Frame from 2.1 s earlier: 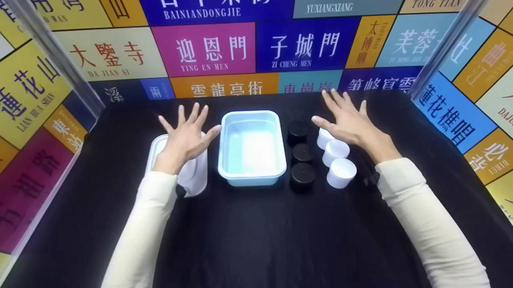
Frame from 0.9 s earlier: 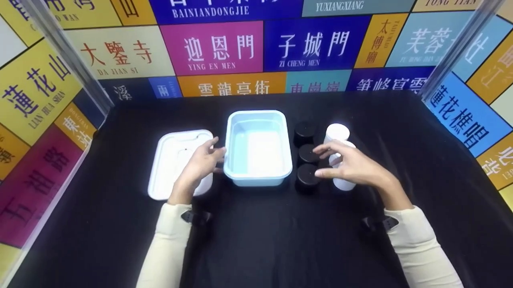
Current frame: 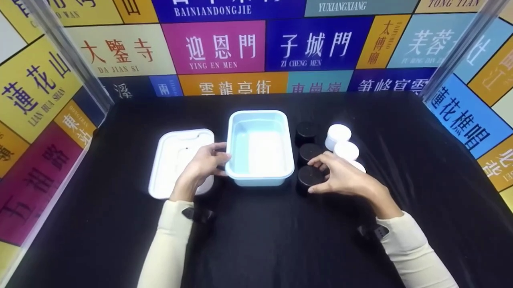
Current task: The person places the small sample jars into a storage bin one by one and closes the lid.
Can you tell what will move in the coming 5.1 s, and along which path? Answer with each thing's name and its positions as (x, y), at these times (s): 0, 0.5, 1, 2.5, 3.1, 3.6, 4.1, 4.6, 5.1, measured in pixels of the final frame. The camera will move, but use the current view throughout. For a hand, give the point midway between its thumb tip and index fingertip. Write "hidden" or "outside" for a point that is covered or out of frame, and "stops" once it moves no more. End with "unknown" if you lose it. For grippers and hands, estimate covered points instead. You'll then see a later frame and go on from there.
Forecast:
small black jar: (310, 178) (311, 168) (305, 143) (257, 118) (248, 124) (247, 131) stops
right hand: (315, 175) (314, 164) (309, 139) (260, 110) (254, 118) (254, 124) (253, 128) (255, 122) (258, 112)

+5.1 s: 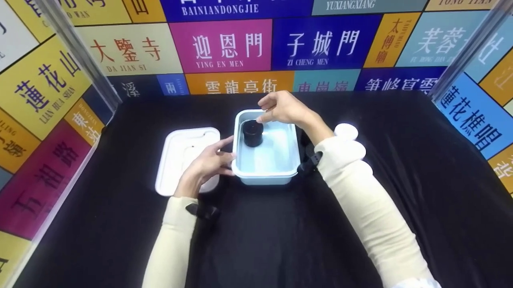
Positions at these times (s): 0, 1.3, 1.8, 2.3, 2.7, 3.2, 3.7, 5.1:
small black jar: hidden (316, 156) (316, 156) (317, 154) (317, 149) (321, 138) (323, 122) (265, 127)
right hand: (264, 111) (316, 130) (317, 142) (317, 149) (318, 143) (322, 131) (319, 116) (269, 122)

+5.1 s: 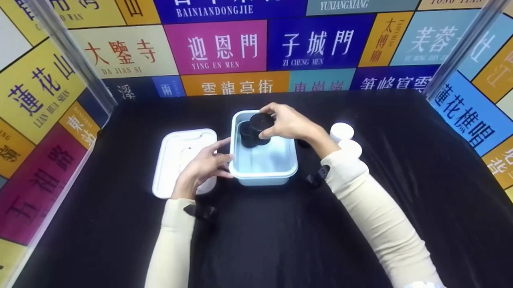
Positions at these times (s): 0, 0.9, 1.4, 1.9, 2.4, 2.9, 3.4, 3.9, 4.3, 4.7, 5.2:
small black jar: (261, 127) (246, 147) (249, 150) stops
small black jar: (305, 142) (305, 142) (305, 142) (305, 142) (305, 142) (305, 142) (305, 142) (310, 133) (310, 132) (310, 131) (310, 122)
right hand: (265, 122) (253, 142) (256, 144) (259, 138) (276, 115) (300, 110) (312, 115) (313, 122) (315, 125) (315, 123) (314, 113)

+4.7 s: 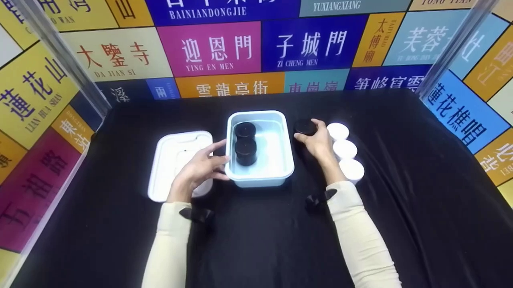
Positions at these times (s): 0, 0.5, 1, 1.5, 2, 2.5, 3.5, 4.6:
small black jar: (305, 131) (304, 122) (293, 121) (278, 130) (266, 142) (258, 158) (246, 165) (246, 165)
right hand: (310, 123) (309, 114) (298, 113) (282, 122) (269, 137) (263, 154) (252, 161) (271, 150)

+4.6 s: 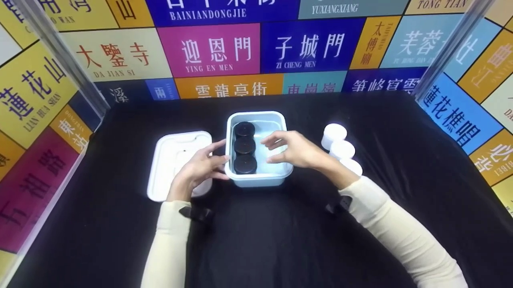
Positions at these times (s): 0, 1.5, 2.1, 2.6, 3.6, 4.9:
small white jar: (351, 168) (351, 168) (351, 168) (348, 173) (344, 169) (309, 136)
right hand: (270, 149) (347, 152) (358, 161) (355, 167) (349, 162) (314, 129)

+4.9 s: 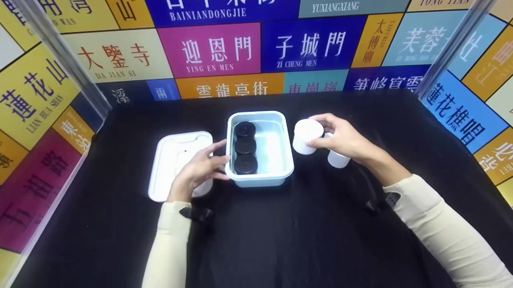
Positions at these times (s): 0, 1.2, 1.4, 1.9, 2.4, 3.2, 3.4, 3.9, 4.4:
small white jar: (307, 136) (281, 123) (279, 122) (274, 120) (268, 119) (265, 130) stops
right hand: (315, 129) (285, 115) (282, 114) (277, 115) (272, 114) (271, 125) (270, 127) (270, 129) (269, 123)

